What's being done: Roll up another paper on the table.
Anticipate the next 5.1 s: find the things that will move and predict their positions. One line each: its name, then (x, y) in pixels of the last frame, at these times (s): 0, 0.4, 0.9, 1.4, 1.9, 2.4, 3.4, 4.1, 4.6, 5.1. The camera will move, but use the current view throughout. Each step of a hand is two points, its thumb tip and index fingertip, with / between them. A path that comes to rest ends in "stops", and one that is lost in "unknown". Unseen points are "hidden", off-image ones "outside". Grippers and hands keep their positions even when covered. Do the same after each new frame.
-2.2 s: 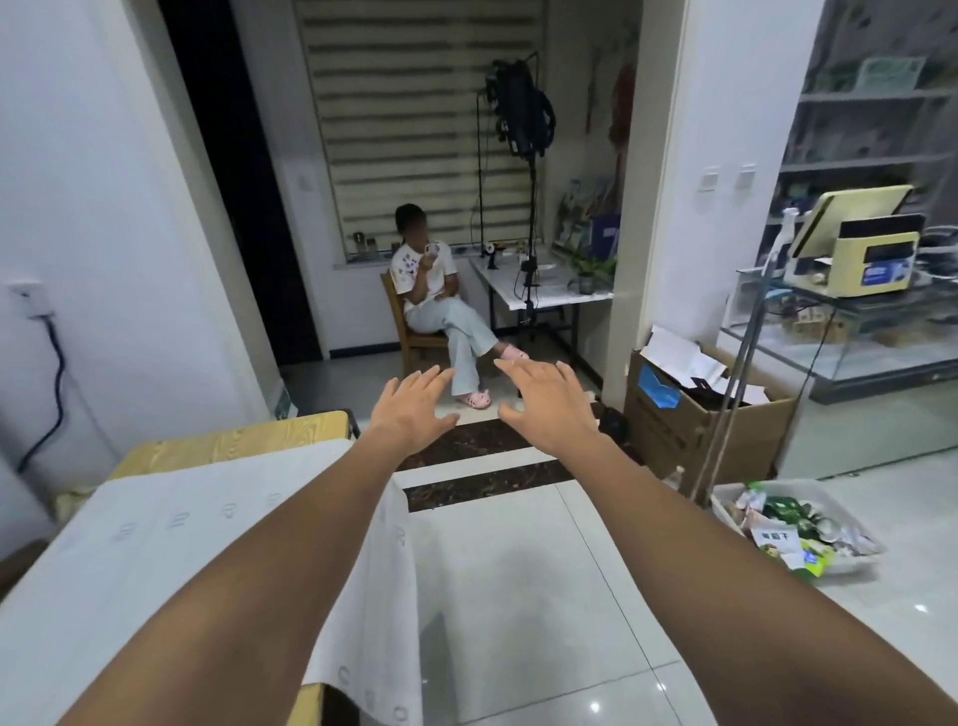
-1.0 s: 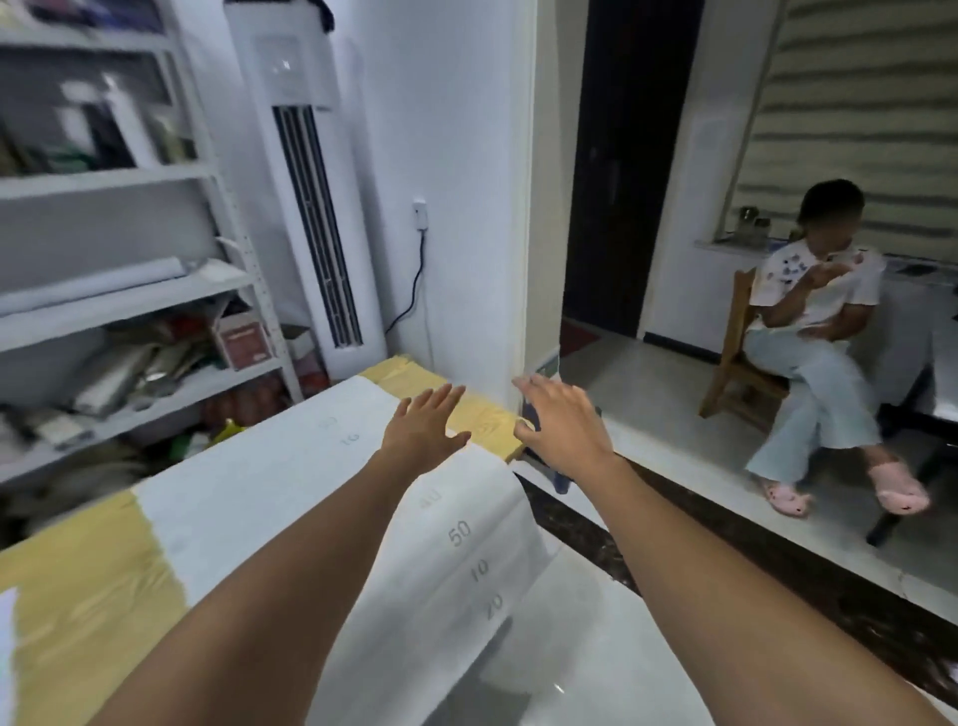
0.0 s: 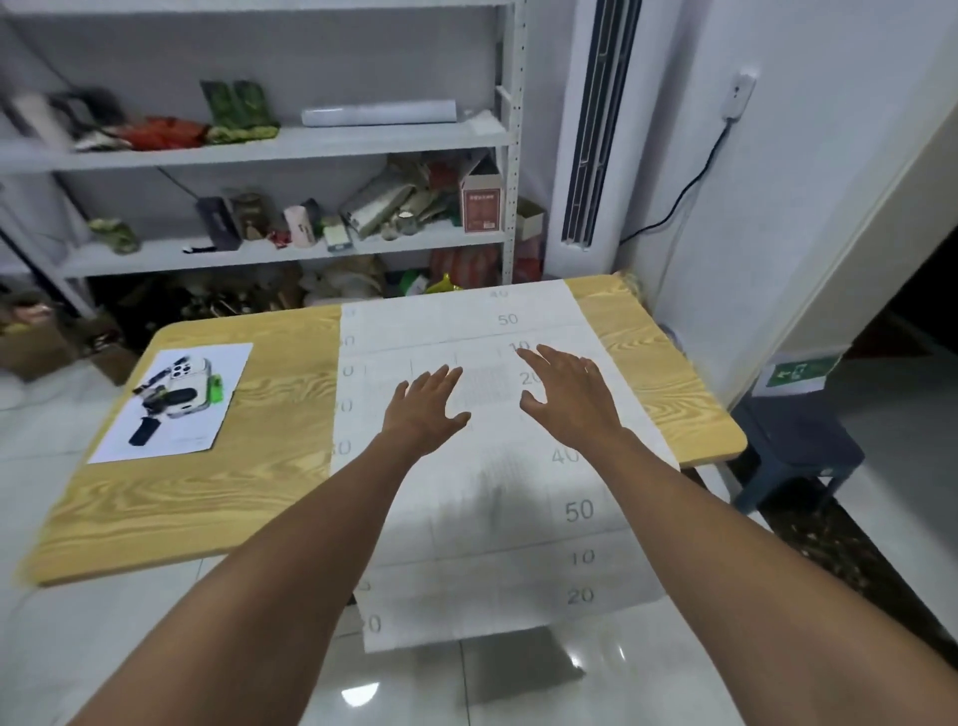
large white grid-printed paper sheet: (482, 427) (482, 427) (489, 419) (481, 423) (487, 423) (486, 416) (484, 401) (479, 394) stops
left hand: (466, 408)/(457, 362) (463, 462)/(451, 426) (473, 472)/(458, 440) (458, 427)/(454, 399) (467, 451)/(462, 427) (462, 439)/(460, 419) (465, 467)/(462, 436) (453, 476)/(464, 457) (474, 470)/(472, 466) (463, 468)/(471, 470)
right hand: (526, 388)/(523, 345) (522, 424)/(518, 389) (514, 450)/(510, 423) (522, 444)/(517, 423) (518, 437)/(515, 410) (509, 450)/(501, 425) (507, 451)/(503, 423) (510, 489)/(508, 477) (509, 463)/(515, 476) (507, 465)/(508, 470)

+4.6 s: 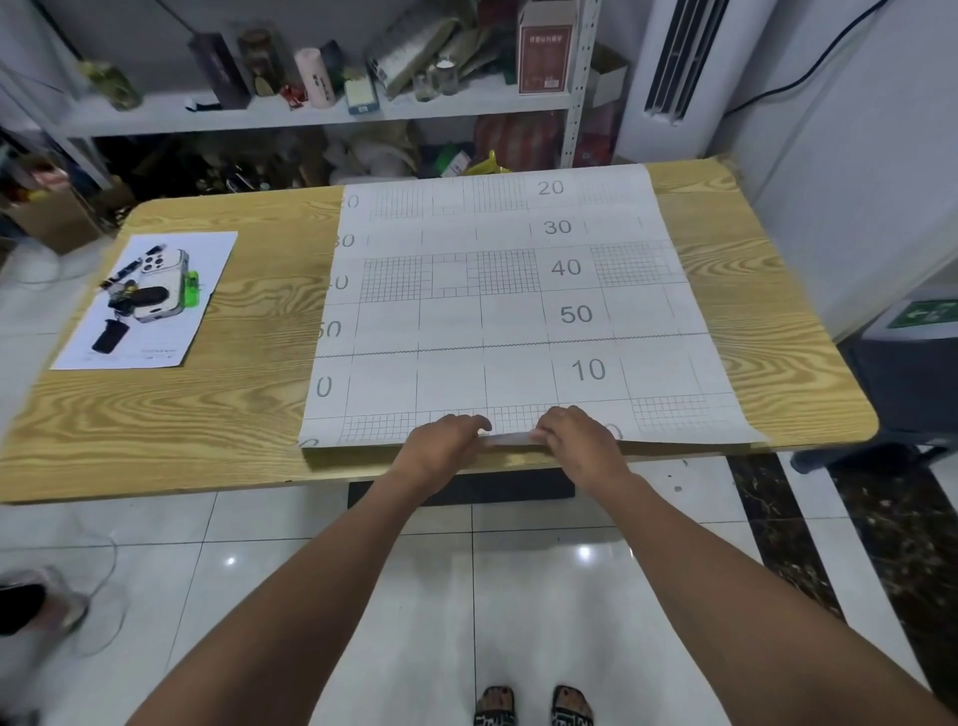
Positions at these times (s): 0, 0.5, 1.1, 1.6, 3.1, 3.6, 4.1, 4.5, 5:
left hand: (487, 434)/(486, 424) (474, 426)/(485, 427) (478, 444)/(486, 425) (482, 449)/(485, 429) (466, 422)/(463, 422) (467, 423)/(464, 423) (464, 428)/(469, 412) (461, 417)/(472, 408) (461, 436)/(469, 400)
right hand: (536, 426)/(543, 442) (534, 426)/(534, 430) (536, 423)/(535, 421) (563, 436)/(576, 411) (558, 448)/(573, 431) (575, 412)/(568, 420) (566, 399)/(577, 408) (568, 405)/(576, 404) (561, 448)/(563, 419)

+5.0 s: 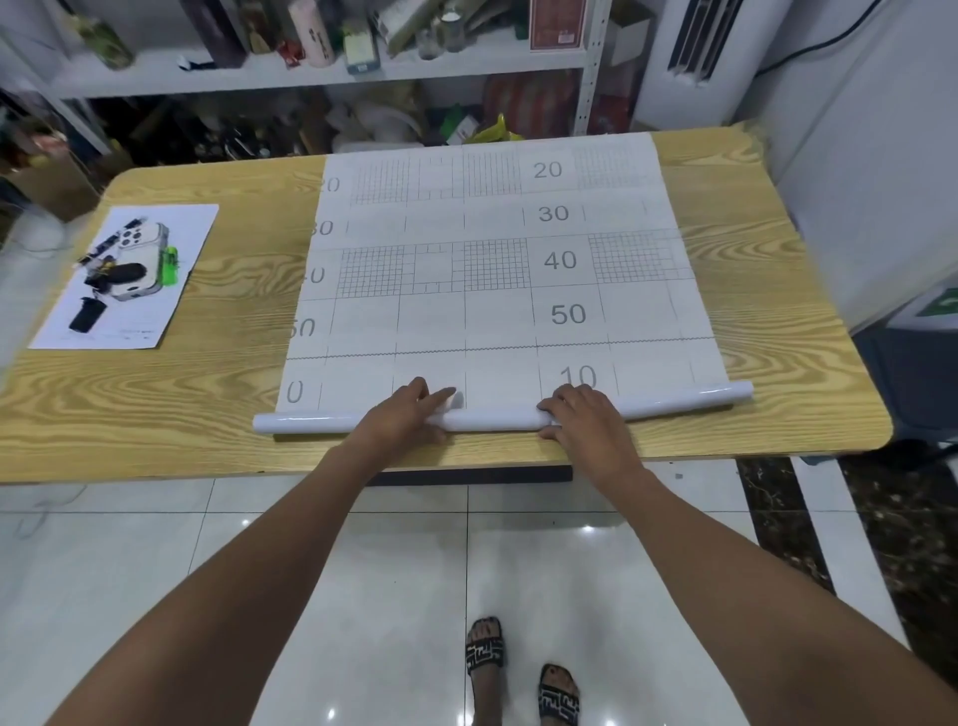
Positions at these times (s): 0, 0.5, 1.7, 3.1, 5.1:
left hand: (439, 430)/(450, 391) (390, 456)/(430, 420) (416, 427)/(430, 406) (435, 421)/(436, 393) (411, 410)/(426, 374)
right hand: (545, 445)/(549, 414) (545, 429)/(574, 411) (567, 434)/(552, 406) (527, 406)/(544, 393) (539, 388)/(557, 384)

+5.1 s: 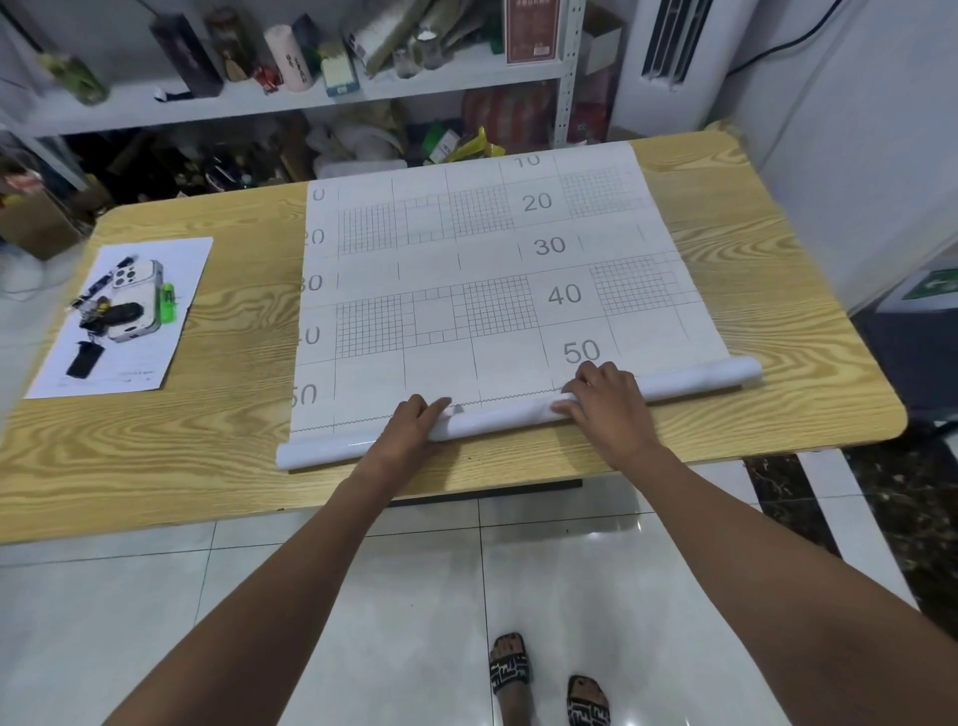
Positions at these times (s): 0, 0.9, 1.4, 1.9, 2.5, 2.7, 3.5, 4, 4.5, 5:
left hand: (430, 434)/(442, 396) (429, 431)/(430, 418) (438, 428)/(433, 389) (433, 438)/(444, 404) (441, 426)/(447, 400) (440, 421)/(444, 392) (432, 419)/(436, 390) (424, 433)/(428, 388) (429, 416)/(427, 399) (428, 416)/(432, 401)
right hand: (558, 403)/(574, 396) (543, 423)/(556, 384) (545, 413)/(555, 391) (544, 409)/(555, 395) (545, 408)/(556, 386) (541, 433)/(559, 382) (541, 408)/(551, 385) (542, 400)/(545, 375) (543, 410)/(556, 393) (544, 433)/(550, 384)

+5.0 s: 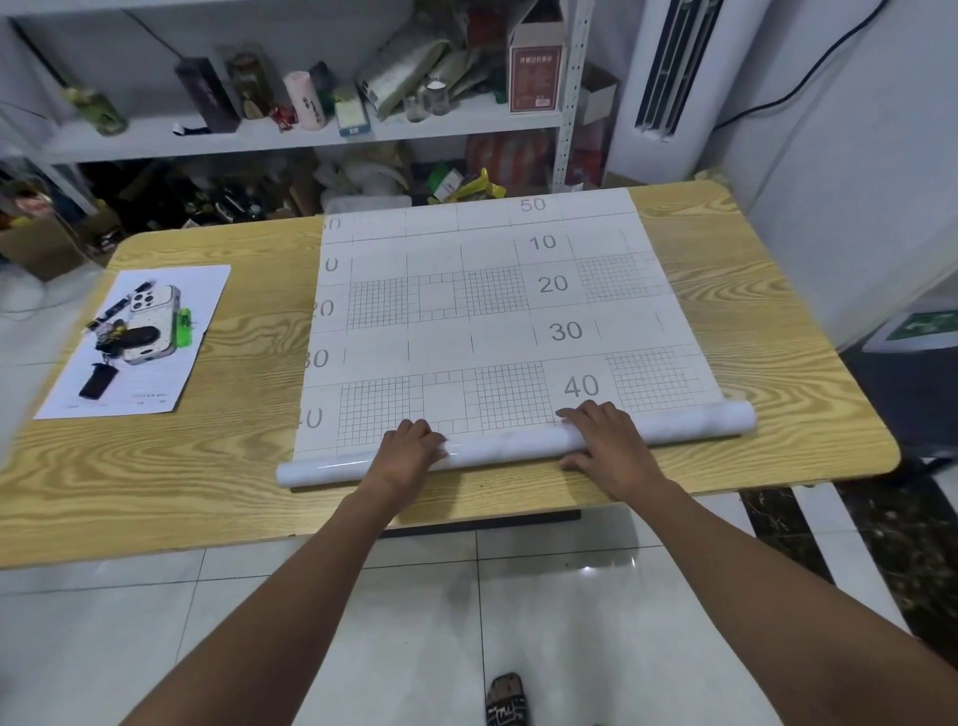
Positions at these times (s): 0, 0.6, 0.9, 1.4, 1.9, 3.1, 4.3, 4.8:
left hand: (442, 443)/(444, 428) (443, 475)/(440, 436) (414, 481)/(437, 448) (442, 463)/(441, 424) (436, 447)/(441, 432) (432, 468)/(444, 423) (439, 446)/(444, 416) (438, 470)/(446, 430)
right hand: (554, 462)/(560, 414) (555, 447)/(563, 424) (556, 443)/(563, 422) (558, 439)/(564, 414) (550, 460)/(567, 427) (564, 443)/(569, 425) (558, 466)/(573, 429) (562, 450)/(573, 425)

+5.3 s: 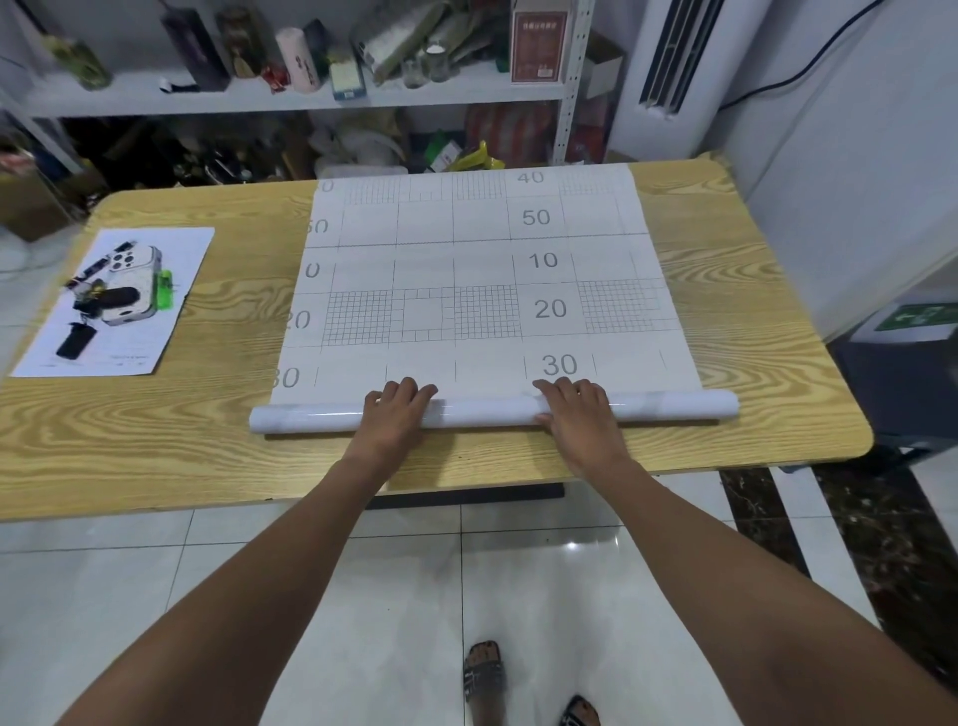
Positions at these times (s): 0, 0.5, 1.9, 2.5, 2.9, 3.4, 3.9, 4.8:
left hand: (413, 421)/(431, 379) (412, 413)/(425, 380) (422, 433)/(424, 378) (411, 421)/(418, 394) (417, 419)/(418, 382) (407, 422)/(414, 394) (394, 428)/(411, 403) (408, 424)/(416, 398)
right hand: (536, 410)/(541, 380) (534, 437)/(550, 400) (557, 423)/(548, 385) (537, 420)/(547, 390) (532, 437)/(546, 388) (532, 433)/(546, 399) (533, 434)/(549, 403) (528, 432)/(551, 392)

